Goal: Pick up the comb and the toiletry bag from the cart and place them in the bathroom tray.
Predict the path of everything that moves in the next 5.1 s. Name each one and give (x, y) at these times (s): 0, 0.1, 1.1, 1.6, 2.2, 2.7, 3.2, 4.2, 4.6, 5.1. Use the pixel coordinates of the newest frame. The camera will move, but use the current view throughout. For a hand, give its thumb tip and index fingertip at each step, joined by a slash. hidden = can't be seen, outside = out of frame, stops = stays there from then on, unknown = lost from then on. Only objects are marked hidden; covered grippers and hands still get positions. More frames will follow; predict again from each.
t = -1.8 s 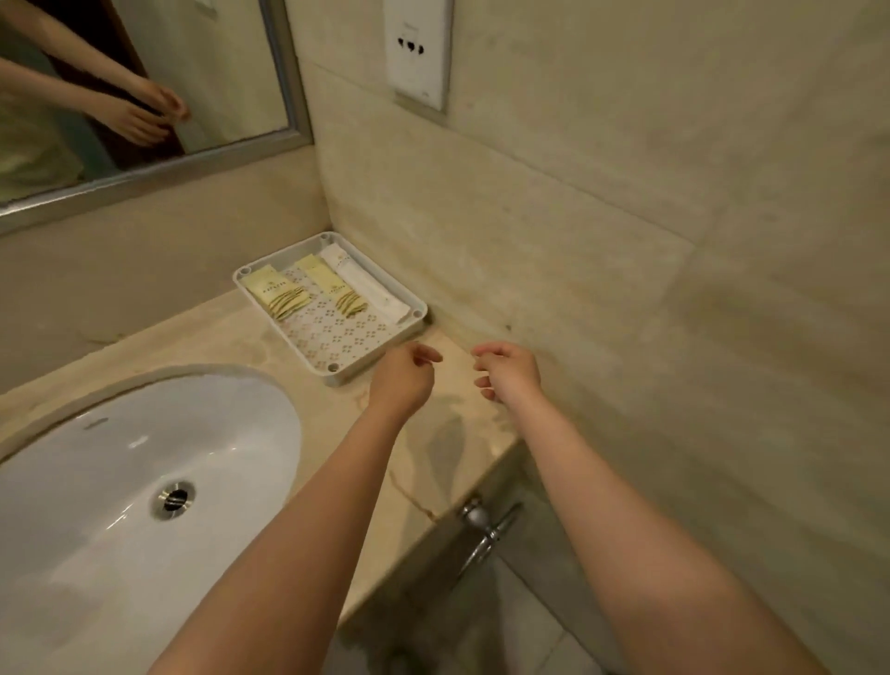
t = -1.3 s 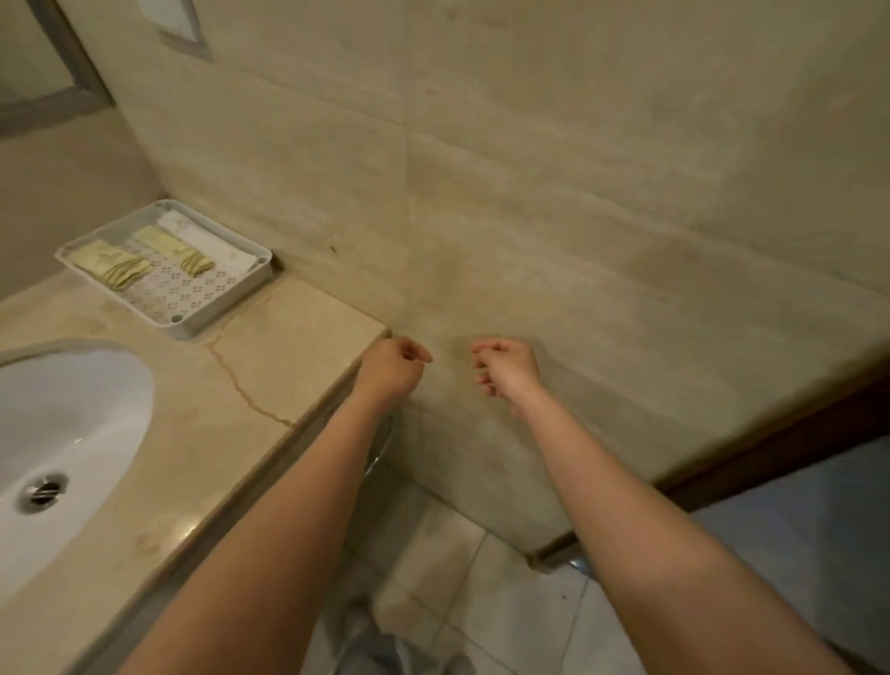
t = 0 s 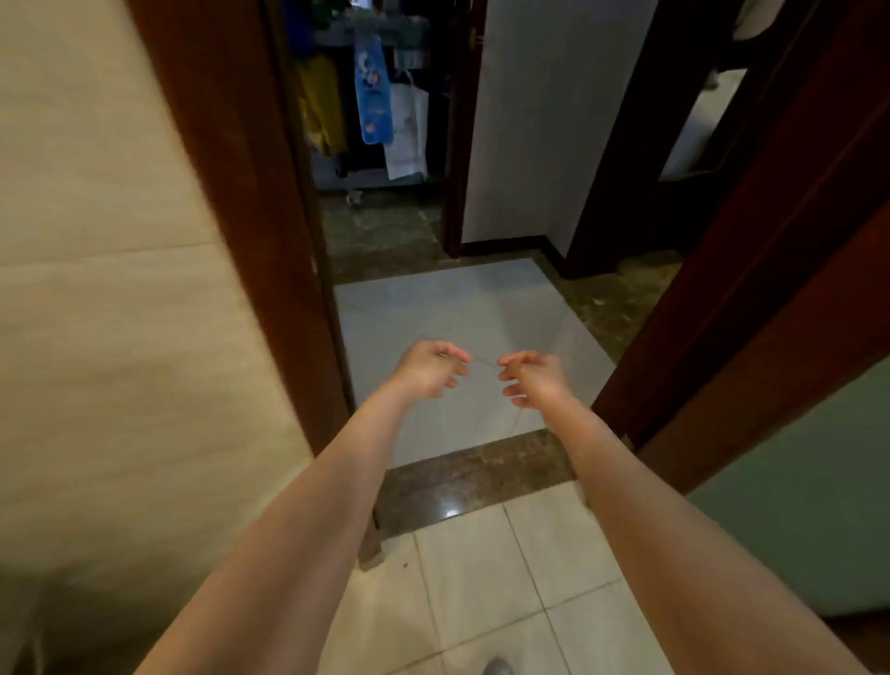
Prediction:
left hand: (453, 360)/(468, 361) (475, 340)/(490, 339) (476, 171)/(486, 168) (464, 127)/(473, 121) (409, 76)/(417, 75) (389, 60)/(394, 58) (388, 35)/(392, 35) (381, 12)/(383, 15) stops
right hand: (512, 369)/(496, 363) (537, 353)/(524, 347) (508, 181)/(501, 180) (490, 137)/(485, 138) (439, 96)/(435, 93) (414, 71)/(409, 73) (405, 46)/(402, 47) (398, 14)/(394, 11) (391, 7)/(389, 7) (385, 24)/(388, 28)

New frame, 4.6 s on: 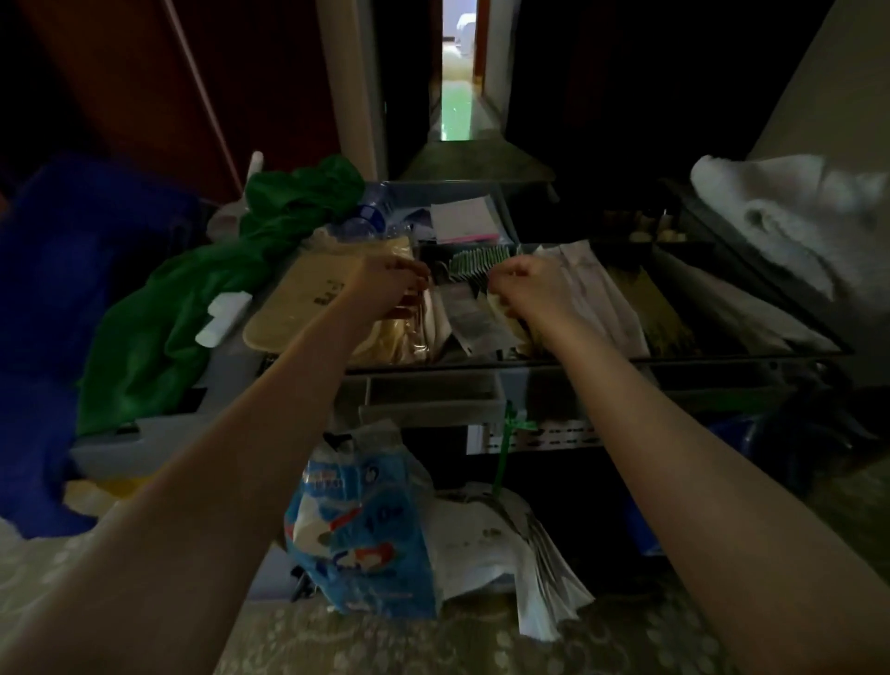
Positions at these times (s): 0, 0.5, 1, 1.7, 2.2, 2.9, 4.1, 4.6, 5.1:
translucent toiletry packet with dark item: (476, 317) (475, 324) (501, 320) (488, 307) (473, 319) (505, 311) (544, 286) (595, 309) (695, 348)
translucent toiletry packet with dark item: hidden hidden (465, 330) (465, 330) (456, 319) (483, 302) (531, 297) (581, 312) (679, 351)
small white packet with pink stripe: hidden hidden hidden hidden hidden (452, 338) (459, 300) (509, 295) (591, 314)
left hand: (411, 280)/(430, 278) (430, 264)/(432, 269) (440, 270)/(441, 271) (444, 303)/(431, 287) (439, 303)/(426, 295) (460, 317)/(432, 306) (459, 270)/(468, 268) (529, 260)/(542, 261) (617, 290)/(614, 292)
right hand: (487, 276)/(480, 272) (455, 315)/(469, 312) (480, 312)/(479, 311) (473, 301)/(484, 311) (454, 336)/(473, 318) (491, 320)/(479, 317) (513, 283)/(515, 293) (562, 310)/(566, 307) (649, 346)/(655, 362)

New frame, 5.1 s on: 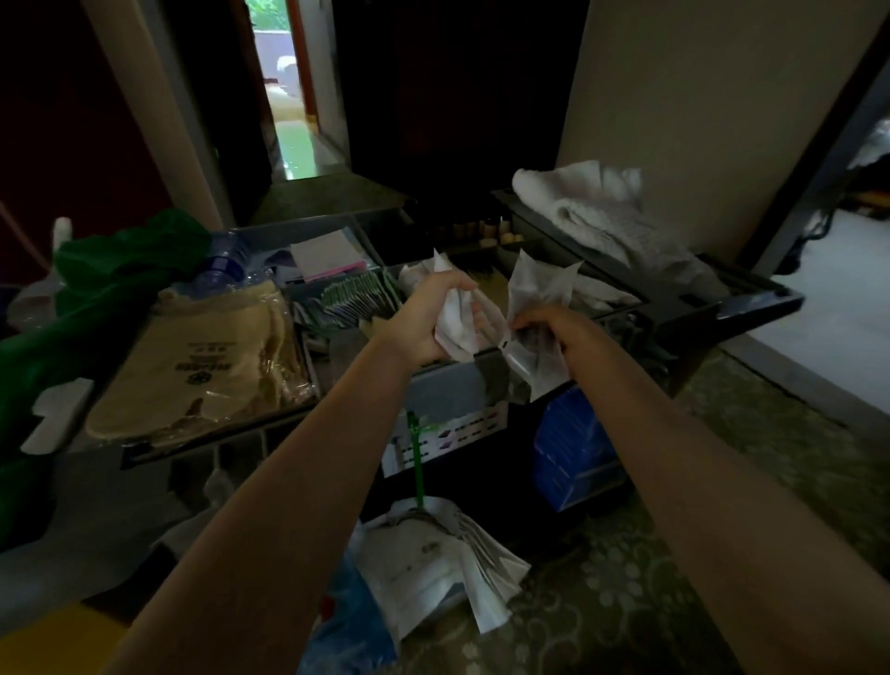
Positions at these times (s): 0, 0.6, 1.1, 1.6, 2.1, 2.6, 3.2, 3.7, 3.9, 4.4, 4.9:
translucent toiletry packet with dark item: (542, 323) (603, 402) (713, 584) outside outside hidden hidden hidden hidden hidden hidden
translucent toiletry packet with dark item: (533, 328) (590, 400) (693, 573) outside outside hidden hidden hidden hidden hidden hidden
small white packet with pink stripe: (458, 315) (506, 360) (607, 481) outside outside hidden hidden hidden hidden hidden hidden
left hand: (473, 290)/(470, 292) (536, 338)/(548, 343) (651, 465)/(662, 469) outside outside unknown
right hand: (511, 330)/(518, 342) (566, 392)/(573, 406) (661, 546)/(655, 556) outside outside unknown

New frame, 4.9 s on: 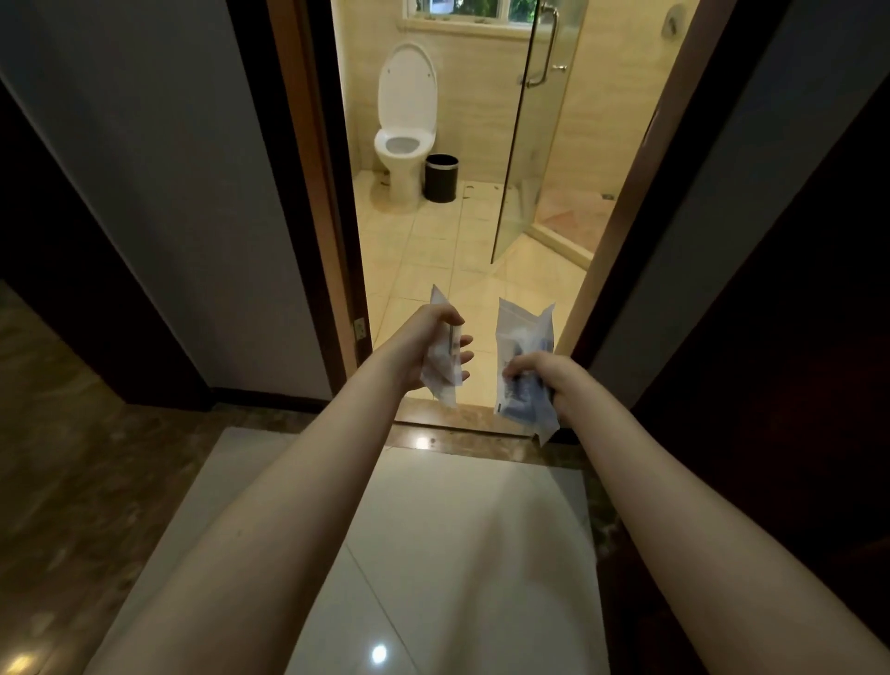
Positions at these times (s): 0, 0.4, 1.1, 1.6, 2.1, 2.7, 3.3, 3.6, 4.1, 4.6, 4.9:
translucent toiletry packet with dark item: (527, 370) (497, 281) (514, 191) (553, 148) (567, 100) (644, 107) (725, 120) (754, 122) (829, 146) (889, 177) outside
translucent toiletry packet with dark item: (517, 370) (493, 291) (511, 207) (550, 166) (568, 118) (647, 124) (726, 136) (754, 136) (831, 158) (862, 179) (883, 186)
small white packet with pink stripe: (442, 352) (435, 264) (466, 174) (510, 144) (538, 101) (621, 113) (711, 127) (744, 141) (807, 173) (843, 184) (860, 192)
left hand: (466, 324)/(462, 330) (453, 242)/(457, 253) (481, 159)/(483, 166) (523, 129)/(524, 138) (550, 93)/(552, 98) (634, 107)/(635, 110) (728, 119)/(729, 122) (756, 134)/(767, 139) (827, 168)/(838, 173) (861, 184)/(870, 184) (877, 191)/(885, 196)
right hand: (497, 375)/(512, 374) (473, 289)/(488, 294) (496, 200)/(507, 213) (536, 157)/(543, 172) (560, 119)/(565, 121) (640, 130)/(645, 134) (721, 145)/(727, 146) (751, 149)/(757, 145) (827, 174)/(833, 167) outside outside

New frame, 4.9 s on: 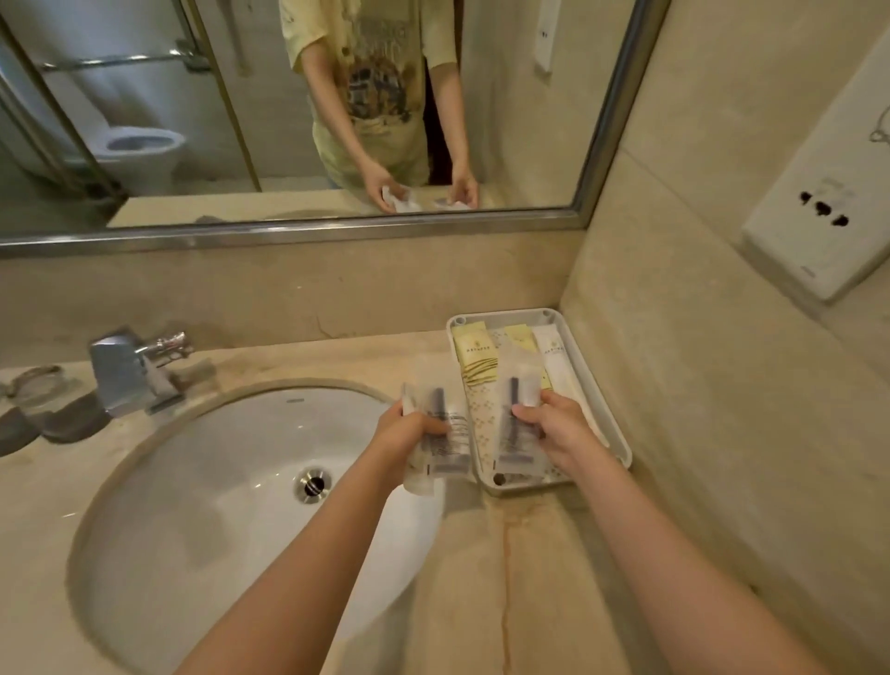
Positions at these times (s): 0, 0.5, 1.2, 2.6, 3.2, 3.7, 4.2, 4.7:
translucent toiletry packet with dark item: (517, 415) (506, 395) (504, 426) hidden (499, 426) stops
translucent toiletry packet with dark item: (445, 420) (448, 403) (457, 399) (525, 412) (522, 427) (506, 411) stops
small white packet with pink stripe: (416, 445) (420, 419) (433, 417) (479, 413) (463, 413) (507, 392) (564, 430) (559, 449)
left hand: (447, 431)/(442, 410) (448, 407)/(443, 390) (463, 403)/(454, 388) (513, 401)/(505, 388) (484, 406)/(465, 379) (519, 373)/(516, 370) (561, 411)/(548, 400) (535, 443)/(532, 439)
right hand: (509, 415)/(512, 398) (498, 393)/(502, 387) (509, 413)/(525, 398) (526, 376)/(543, 342) (534, 416)/(531, 392) (532, 390)/(525, 384) (587, 416)/(570, 411) (601, 429)/(581, 420)

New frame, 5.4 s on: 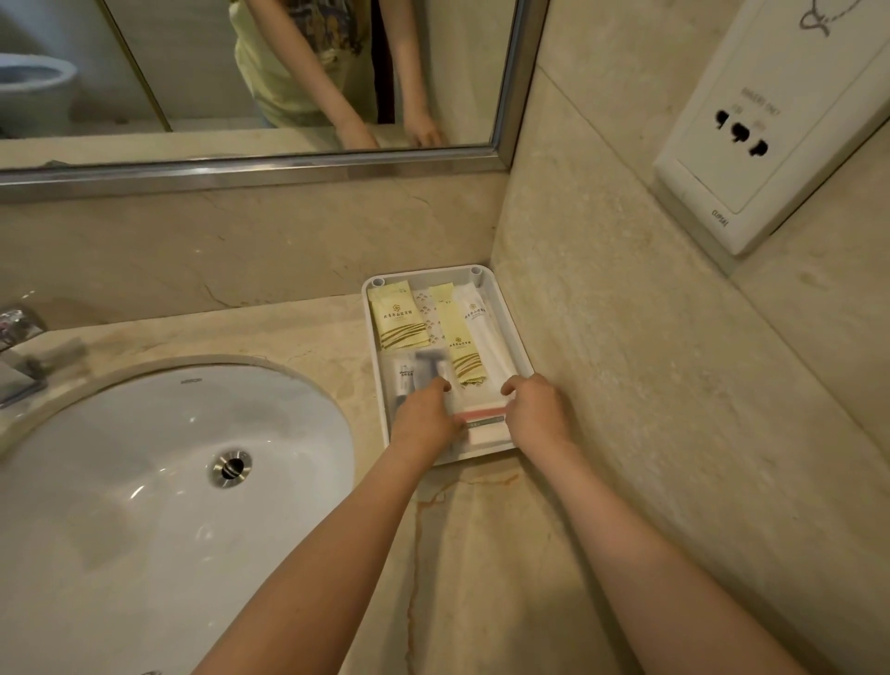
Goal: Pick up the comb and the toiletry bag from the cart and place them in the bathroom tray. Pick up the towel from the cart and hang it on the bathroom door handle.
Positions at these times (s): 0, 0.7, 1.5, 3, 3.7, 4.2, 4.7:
left hand: (462, 414)/(448, 382) (429, 431)/(429, 415) (562, 646)/(605, 648) unknown
right hand: (525, 397)/(506, 387) (479, 412)/(464, 397) (661, 636)/(656, 650) unknown

